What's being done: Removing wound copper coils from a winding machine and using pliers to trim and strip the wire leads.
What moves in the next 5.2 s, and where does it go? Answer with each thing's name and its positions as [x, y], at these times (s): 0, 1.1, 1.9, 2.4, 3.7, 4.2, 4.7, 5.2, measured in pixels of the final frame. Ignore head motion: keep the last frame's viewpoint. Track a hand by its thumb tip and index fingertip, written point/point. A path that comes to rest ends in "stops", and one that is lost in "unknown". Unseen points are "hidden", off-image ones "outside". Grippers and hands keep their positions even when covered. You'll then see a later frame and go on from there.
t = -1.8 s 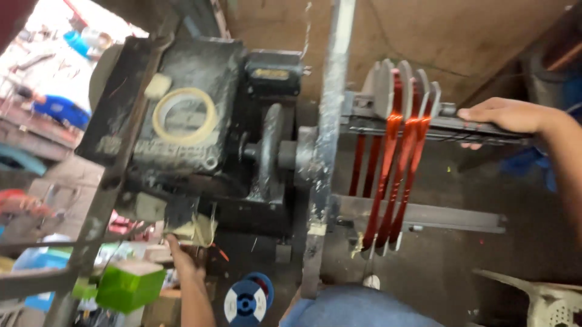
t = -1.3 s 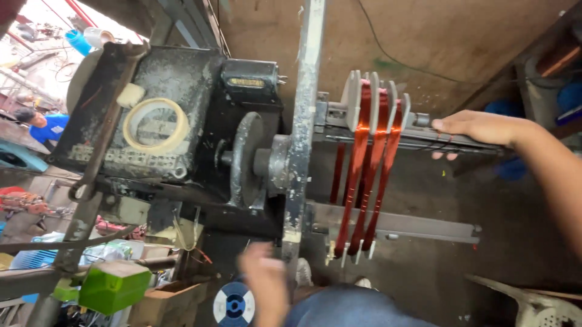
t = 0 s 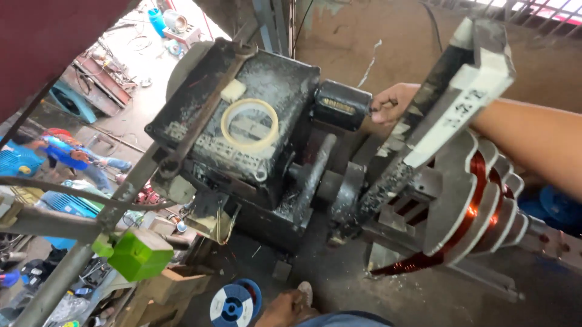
stepped metal coil former on perforated bar: [473, 200] [473, 200] [421, 173] [423, 154] [437, 167] stops
left hand: [308, 301]/[301, 305] [308, 282]/[314, 275] [511, 203]/[504, 206] [500, 181]/[493, 185] [557, 210]/[577, 201] [563, 214]/outside [581, 219]/outside [577, 220]/outside
right hand: [374, 120]/[375, 119] [450, 106]/[451, 103] outside unknown

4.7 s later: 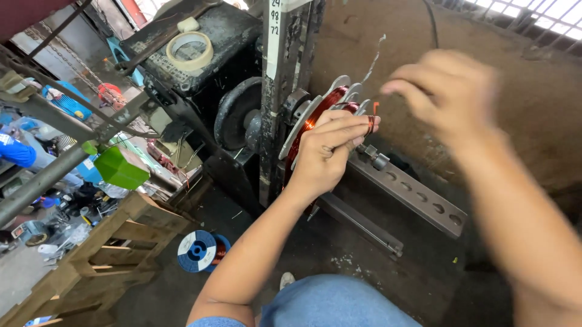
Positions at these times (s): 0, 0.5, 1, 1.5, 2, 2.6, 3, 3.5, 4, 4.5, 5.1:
copper wire coil bundle: [316, 118] [316, 118] [316, 118] [316, 118] [316, 118] [316, 118] [316, 118] [316, 118] [304, 148] [276, 167] [291, 151]
stepped metal coil former on perforated bar: [307, 205] [307, 205] [307, 205] [307, 205] [307, 205] [307, 205] [307, 205] [307, 206] [307, 206] [315, 200] [322, 211]
left hand: [369, 135]/[375, 127] [367, 136]/[371, 133] [368, 140]/[374, 135] [367, 140]/[373, 138] [362, 137]/[366, 137] [362, 135]/[369, 138] [356, 140]/[365, 144] [363, 147]/[362, 146] [317, 215]/[278, 194] [327, 211]/[284, 204] [328, 223]/[292, 216]
right hand: [382, 95]/[397, 94] [388, 95]/[394, 103] [401, 104]/[396, 103] [387, 114]/[396, 117] [365, 116]/[365, 112] [357, 137]/[360, 118] [364, 140]/[362, 136] [385, 158]/[388, 125] [399, 260]/[392, 237] [401, 254]/[384, 234] [396, 262]/[396, 251]

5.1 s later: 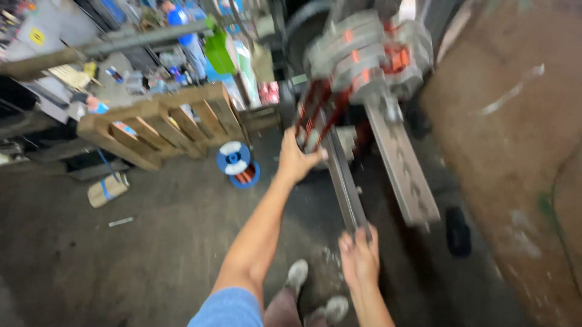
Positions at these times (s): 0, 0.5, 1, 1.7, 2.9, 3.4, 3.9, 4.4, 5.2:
copper wire coil bundle: [341, 82] [365, 64] [348, 90] [353, 79] [459, 322] [524, 309] outside outside outside
stepped metal coil former on perforated bar: [368, 59] [387, 54] [388, 61] [371, 70] outside outside outside outside outside
stepped metal coil former on perforated bar: [327, 141] [338, 138] [338, 138] [332, 137] [415, 322] outside [330, 183] [338, 132] [331, 138]
left hand: [325, 154]/[302, 129] [373, 20]/[367, 28] [364, 38]/[350, 29] [338, 165]/[361, 176] outside/[428, 326] outside [338, 202]/[356, 216] [334, 145]/[364, 148] [372, 302]/outside
right hand: [359, 231]/[366, 226] [429, 220]/[399, 187] [426, 201]/[402, 204] [370, 132]/[398, 127] outside outside outside outside outside

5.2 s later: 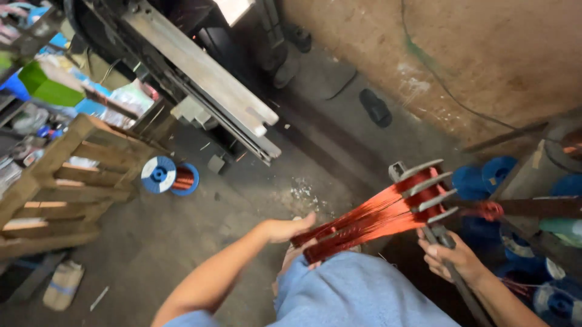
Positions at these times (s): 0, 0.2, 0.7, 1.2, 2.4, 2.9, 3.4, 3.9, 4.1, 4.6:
copper wire coil bundle: [373, 221] [373, 234] [353, 264] [223, 325] outside outside outside hidden hidden hidden
stepped metal coil former on perforated bar: [426, 193] [410, 202] [350, 245] [347, 235] hidden hidden hidden hidden hidden hidden
left hand: [312, 214]/[317, 254] [351, 259]/[330, 271] [338, 265]/[338, 279] [217, 310]/outside outside outside outside outside outside outside
right hand: [427, 249]/[419, 239] [433, 241]/[417, 241] [385, 275]/[380, 263] [382, 284]/[376, 268] [183, 16]/[186, 18] unknown

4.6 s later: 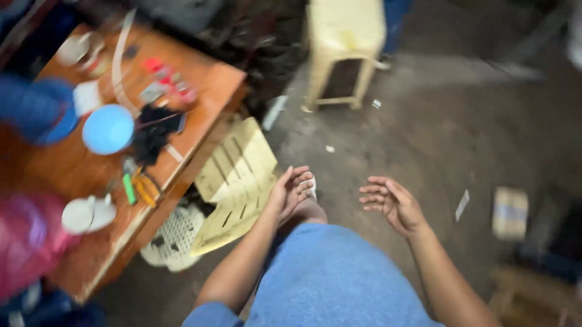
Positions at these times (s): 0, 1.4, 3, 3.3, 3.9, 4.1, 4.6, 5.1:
orange-handled pliers: [143, 184] [143, 184] [104, 169] [108, 176] outside outside outside outside
left hand: [291, 171]/[306, 172] [357, 188]/[335, 200] [281, 320]/[288, 314] [290, 319]/[287, 313] outside outside outside outside
right hand: [383, 187]/[366, 185] [318, 202]/[314, 204] [138, 161]/[131, 153] [133, 170]/[131, 160] outside outside outside outside

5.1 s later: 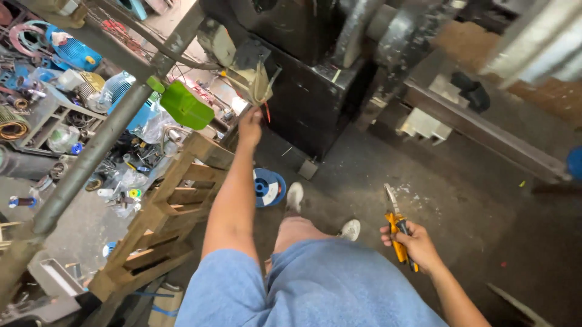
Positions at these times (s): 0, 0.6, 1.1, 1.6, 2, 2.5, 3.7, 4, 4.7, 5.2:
orange-handled pliers: [398, 229] [259, 95] [221, 102] [341, 125] [371, 121] [341, 61] [407, 94] [417, 98] [442, 108] [458, 151]
thin copper supply wire ends: [266, 112] [250, 86] [248, 127] [331, 152] [333, 130] [325, 115] [373, 122] [383, 131] [404, 128] [410, 171]
left hand: [258, 111]/[258, 105] [266, 100]/[265, 96] [276, 143]/[281, 142] [325, 167]/[333, 166] [327, 153]/[334, 146] [316, 152]/[327, 150] [353, 153]/[360, 157] [359, 161]/[365, 166] [379, 149]/[389, 154] [395, 185]/[398, 188]
right hand: [393, 235]/[387, 224] [306, 140]/[306, 132] [281, 140]/[285, 147] [353, 167]/[351, 166] [367, 159]/[373, 144] [360, 123]/[353, 120] [387, 157]/[393, 164] [389, 159]/[397, 167] [399, 163]/[407, 171] [419, 181]/[422, 184]

